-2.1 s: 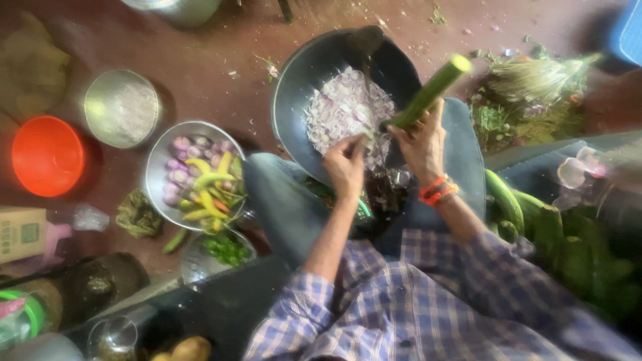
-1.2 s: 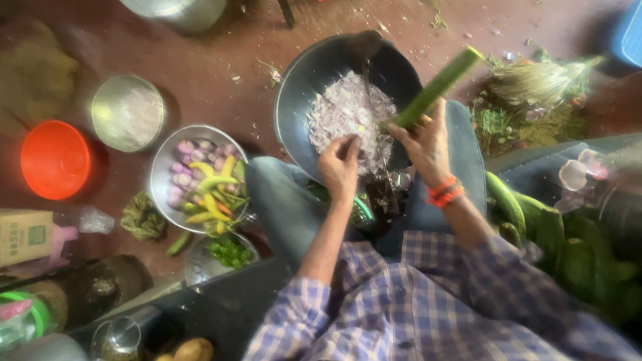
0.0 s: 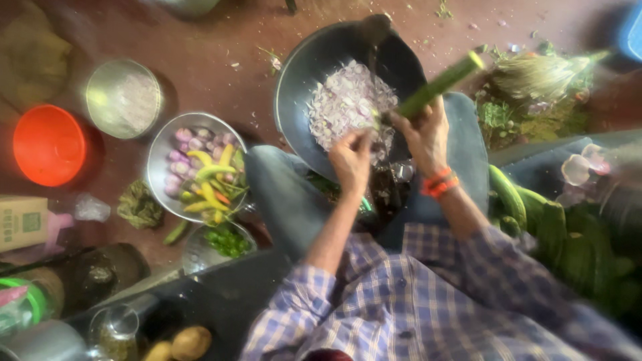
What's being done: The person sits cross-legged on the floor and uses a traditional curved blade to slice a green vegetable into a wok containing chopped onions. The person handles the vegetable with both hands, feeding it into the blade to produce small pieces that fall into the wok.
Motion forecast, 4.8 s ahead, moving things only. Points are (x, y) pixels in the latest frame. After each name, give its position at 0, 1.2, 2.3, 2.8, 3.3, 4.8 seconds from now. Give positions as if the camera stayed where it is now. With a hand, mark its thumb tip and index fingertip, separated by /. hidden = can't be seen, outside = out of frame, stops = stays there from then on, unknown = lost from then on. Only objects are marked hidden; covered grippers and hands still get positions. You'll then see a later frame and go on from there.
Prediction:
dark green ridged cucumber: (434, 89) (435, 115) (439, 124) (440, 92) (431, 108) (434, 121)
left hand: (373, 130)/(372, 131) (380, 148)/(378, 144) (383, 152)/(381, 144) (375, 125)/(372, 121) (380, 135)/(378, 134) (370, 140)/(369, 137)
right hand: (395, 116)/(419, 91) (401, 141)/(416, 122) (408, 144)/(411, 127) (403, 109)/(415, 96) (398, 124)/(413, 109) (407, 136)/(415, 124)

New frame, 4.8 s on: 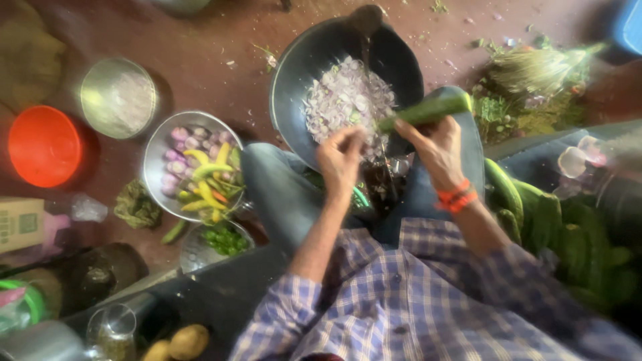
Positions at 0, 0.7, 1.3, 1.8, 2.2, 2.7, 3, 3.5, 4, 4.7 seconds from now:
dark green ridged cucumber: (426, 110) (422, 127) (422, 124) (423, 118) (414, 99) (414, 131) (412, 111) (408, 118) (404, 116) (412, 131)
left hand: (363, 132)/(362, 129) (374, 148)/(372, 141) (376, 143)/(373, 137) (372, 137)/(369, 133) (366, 117)/(365, 117) (377, 147)/(373, 141) (369, 127)/(362, 127) (375, 131)/(372, 126) (373, 129)/(367, 127) (373, 142)/(371, 138)
right hand: (399, 127)/(408, 114) (402, 139)/(410, 126) (401, 136)/(423, 114) (405, 129)/(421, 111) (387, 103)/(404, 90) (403, 135)/(434, 113) (396, 116)/(427, 97) (394, 122)/(425, 100) (389, 119)/(415, 101) (405, 133)/(421, 118)

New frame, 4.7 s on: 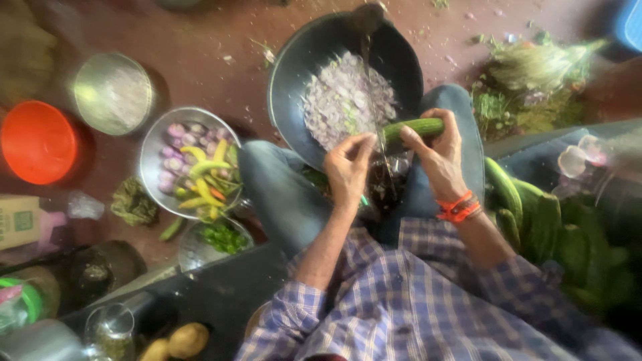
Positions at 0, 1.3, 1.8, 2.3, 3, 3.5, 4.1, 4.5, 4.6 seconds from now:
dark green ridged cucumber: (412, 129) (399, 122) (402, 125) (403, 139) (399, 115) (394, 117) (391, 109) (392, 142) (388, 119)
left hand: (373, 140)/(370, 136) (374, 130)/(371, 127) (376, 131)/(374, 128) (382, 147)/(378, 143) (376, 127)/(373, 123) (377, 126)/(374, 123) (374, 121)/(370, 117) (379, 145)/(377, 140) (378, 126)/(375, 122)
right hand: (405, 132)/(422, 116) (391, 122)/(405, 110) (397, 128)/(405, 114) (399, 141)/(404, 127) (394, 117)/(397, 102) (395, 118)/(397, 104) (392, 107)/(396, 93) (400, 141)/(398, 128) (395, 120)/(396, 107)

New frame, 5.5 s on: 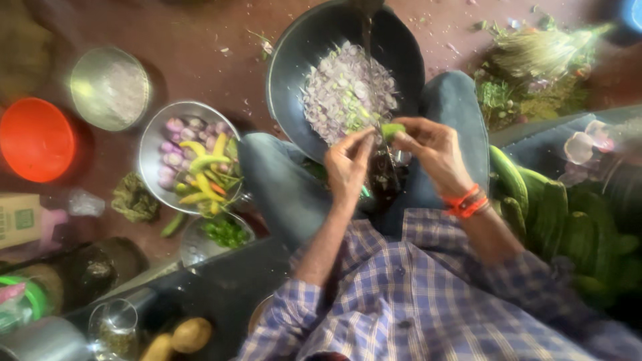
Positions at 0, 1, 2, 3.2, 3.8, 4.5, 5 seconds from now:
dark green ridged cucumber: (392, 130) (379, 102) (381, 99) (381, 120) (384, 130) hidden hidden
left hand: (371, 138)/(371, 128) (363, 115)/(361, 107) (358, 110)/(356, 104) (372, 122)/(368, 117) (377, 135)/(377, 125) (342, 124)/(342, 115) (346, 136)/(344, 132)
right hand: (399, 136)/(395, 122) (386, 102)/(388, 91) (383, 95)/(381, 88) (386, 128)/(384, 116) (389, 134)/(392, 125) (392, 115)/(394, 106) (563, 305)/(582, 288)

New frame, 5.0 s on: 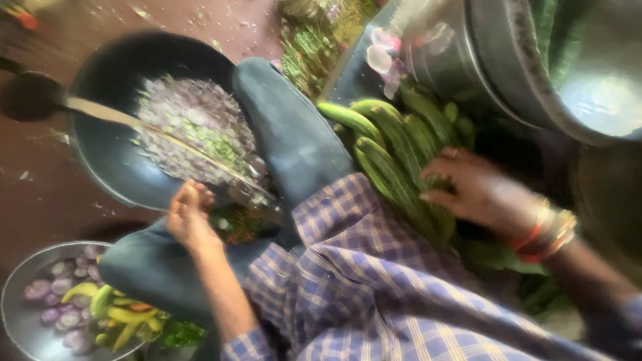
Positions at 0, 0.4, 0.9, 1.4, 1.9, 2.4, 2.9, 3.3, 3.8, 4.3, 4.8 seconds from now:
curved light green ridged cucumber: (441, 191) (449, 174) (292, 195) (269, 175) (241, 139) (185, 213) (247, 185) (237, 193) (232, 203) (217, 201) (186, 171)
left hand: (190, 187)/(189, 183) (188, 186)/(190, 184) (209, 194)/(200, 179) (205, 183)/(191, 169) (188, 156)/(175, 152) (279, 97)/(268, 81) (235, 200)/(210, 180) (236, 206)/(216, 184) (229, 224)/(209, 195) (247, 242)/(204, 201) (223, 205)/(180, 175)
right hand: (425, 193)/(427, 170) (436, 196)/(459, 173) (234, 161)/(218, 173) (271, 176)/(248, 158) (231, 136)/(212, 130) (208, 230)/(166, 172) (256, 185)/(241, 176) (274, 232)/(249, 188) (285, 234)/(262, 190) (277, 227)/(249, 196) (244, 191)/(223, 169)

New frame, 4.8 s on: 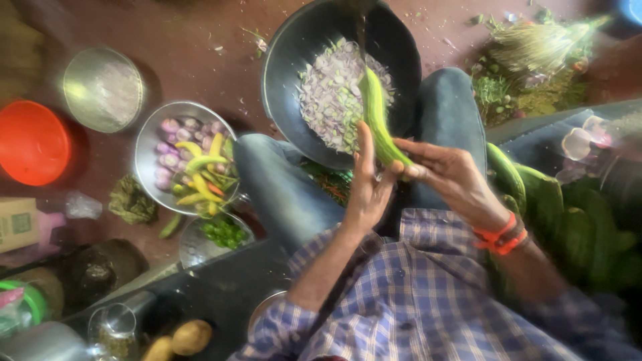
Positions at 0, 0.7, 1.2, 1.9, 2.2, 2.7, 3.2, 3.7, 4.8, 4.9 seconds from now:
curved light green ridged cucumber: (378, 122) (373, 90) (373, 116) (409, 152) (450, 117) (459, 119) (432, 89) (431, 80) (442, 77) (434, 84)
left hand: (398, 171)/(361, 121) (368, 117)/(351, 97) (364, 142)/(346, 114) (360, 150)/(356, 137) (364, 138)/(368, 127) (406, 146)/(402, 135) (381, 142)/(377, 131) (375, 137)/(374, 131) (379, 133)/(376, 122) (383, 136)/(379, 124)
right hand: (408, 173)/(399, 142) (391, 136)/(389, 116) (387, 169)/(385, 148) (454, 180)/(439, 151) (505, 142)/(490, 93) (449, 134)/(472, 96) (408, 118)/(428, 84) (401, 115)/(423, 84) (399, 117)/(424, 85) (398, 120)/(418, 88)

